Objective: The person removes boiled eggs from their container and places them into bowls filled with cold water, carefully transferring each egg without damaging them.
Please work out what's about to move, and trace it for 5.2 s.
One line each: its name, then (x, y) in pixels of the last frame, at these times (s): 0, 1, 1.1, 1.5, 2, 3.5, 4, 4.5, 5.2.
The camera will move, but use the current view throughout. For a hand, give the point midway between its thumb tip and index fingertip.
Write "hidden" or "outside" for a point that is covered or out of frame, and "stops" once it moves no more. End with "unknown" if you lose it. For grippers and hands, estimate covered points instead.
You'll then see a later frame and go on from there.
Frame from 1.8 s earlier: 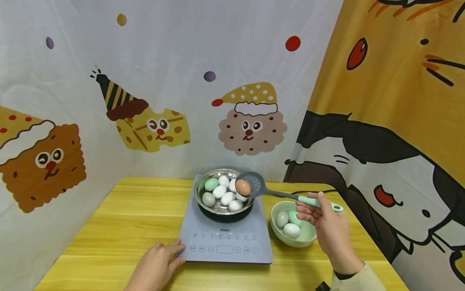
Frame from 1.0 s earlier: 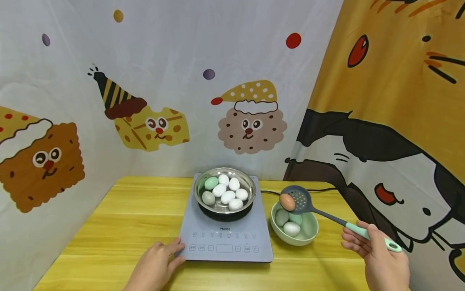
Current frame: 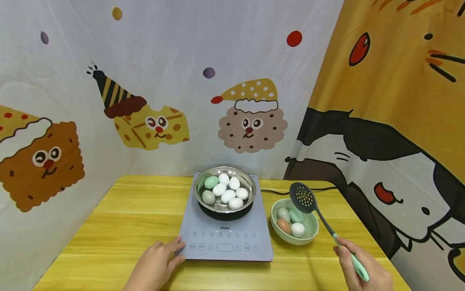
slotted spoon with mint handle: (325, 223) (244, 195) (241, 197) (235, 199) (231, 204) (249, 202) (255, 203) (262, 203) (274, 200)
gray-green egg: (209, 196) (209, 196) (209, 196) (209, 196) (209, 196) (213, 201) (215, 200) (221, 200) (233, 195)
right hand: (342, 242) (259, 209) (253, 211) (247, 215) (241, 223) (273, 203) (281, 200) (288, 199) (304, 196)

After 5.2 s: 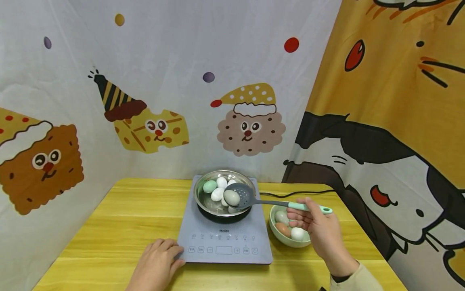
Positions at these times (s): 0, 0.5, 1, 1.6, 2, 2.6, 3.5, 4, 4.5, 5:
slotted spoon with mint handle: (272, 203) (296, 208) (331, 219) (330, 229) (323, 227) (271, 197) (266, 208) (263, 209) (261, 209) (260, 204)
gray-green egg: (232, 197) (253, 198) (287, 206) (291, 222) stops
white egg: (236, 207) (236, 207) (236, 207) (236, 207) (236, 207) (236, 207) (236, 207) (236, 207) (229, 208) (221, 207)
right hand: (302, 199) (328, 205) (362, 224) (349, 243) (333, 244) (294, 211) (285, 225) (284, 227) (284, 222) (287, 207)

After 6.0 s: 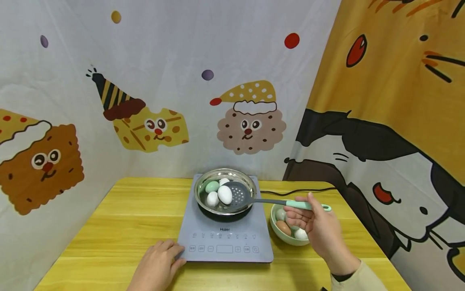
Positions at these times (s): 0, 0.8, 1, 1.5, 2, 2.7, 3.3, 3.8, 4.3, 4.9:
slotted spoon with mint handle: (270, 201) (306, 209) (321, 214) (338, 216) (305, 200) (237, 201) (245, 214) (253, 204) (259, 204) (267, 200)
white egg: (225, 195) (261, 196) (273, 201) (296, 205) (289, 207) stops
white egg: (212, 199) (212, 199) (212, 199) (212, 199) (212, 199) (212, 199) (219, 206) (217, 205) (220, 203) (229, 196)
right hand: (302, 196) (342, 205) (355, 212) (364, 222) (335, 205) (251, 215) (264, 236) (278, 205) (287, 197) (297, 194)

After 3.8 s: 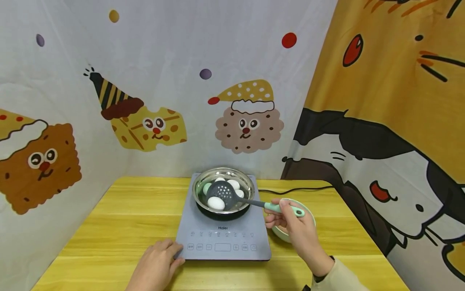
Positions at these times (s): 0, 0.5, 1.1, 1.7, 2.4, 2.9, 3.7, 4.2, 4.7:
slotted spoon with mint handle: (251, 202) (257, 202) (265, 198) (275, 197) (298, 204) (339, 215) (336, 223) (299, 197) (240, 185)
white egg: (216, 203) (218, 202) (227, 195) (234, 192) (255, 194) (293, 200) (304, 216) stops
right hand: (276, 203) (285, 195) (295, 192) (306, 193) (332, 200) (375, 218) (350, 242) (324, 207) (249, 194)

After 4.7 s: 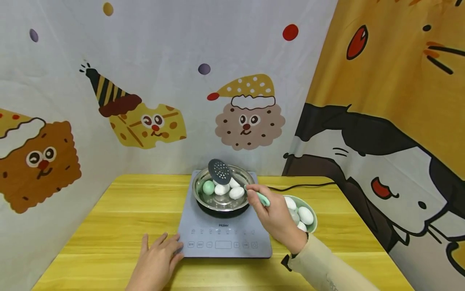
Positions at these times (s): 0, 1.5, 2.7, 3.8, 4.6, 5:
slotted spoon with mint handle: (240, 184) (255, 204) (291, 201) (310, 235) (310, 227) (290, 197)
mint green egg: (209, 188) (219, 202) (248, 192) (280, 203) (280, 206) (280, 209)
right hand: (249, 192) (279, 207) (325, 197) (359, 247) (350, 241) (315, 210)

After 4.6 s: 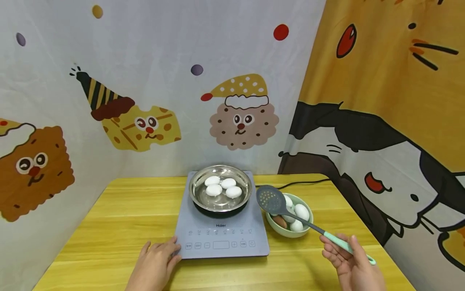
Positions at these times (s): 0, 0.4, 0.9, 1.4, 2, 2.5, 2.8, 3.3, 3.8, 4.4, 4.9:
slotted spoon with mint handle: (306, 223) (285, 194) (244, 189) (242, 196) (250, 205) (256, 204) (265, 201) (282, 203) (327, 215) (341, 222) (337, 218)
white egg: (214, 190) (214, 190) (214, 190) (206, 197) (213, 202) (225, 199) (232, 197) (247, 197) (288, 198) (305, 209) (302, 202)
right hand: (345, 235) (310, 206) (260, 202) (257, 209) (273, 215) (290, 201) (299, 199) (319, 199) (369, 216) (377, 231) (370, 234)

